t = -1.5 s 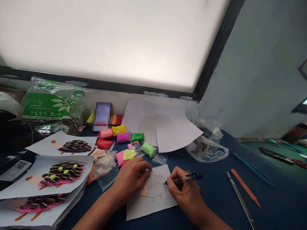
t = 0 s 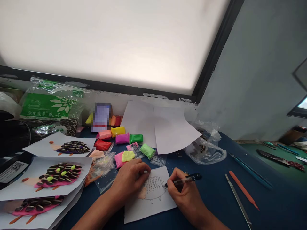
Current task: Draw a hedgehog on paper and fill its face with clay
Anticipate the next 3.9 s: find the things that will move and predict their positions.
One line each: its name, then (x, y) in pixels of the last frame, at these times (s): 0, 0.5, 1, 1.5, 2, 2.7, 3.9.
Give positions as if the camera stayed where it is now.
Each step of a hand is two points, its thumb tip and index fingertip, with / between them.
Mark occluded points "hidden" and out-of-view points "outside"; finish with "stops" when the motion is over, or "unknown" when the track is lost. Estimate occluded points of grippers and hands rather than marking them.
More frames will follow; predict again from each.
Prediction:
black pen: (182, 181) (184, 179) (183, 180) (183, 180) (184, 184) (171, 193) (169, 194)
right hand: (169, 179)/(173, 188) (169, 178)/(175, 186) (169, 178)/(173, 186) (169, 179)/(174, 187) (168, 180)/(172, 190) (154, 190)/(159, 198) (152, 192)/(157, 199)

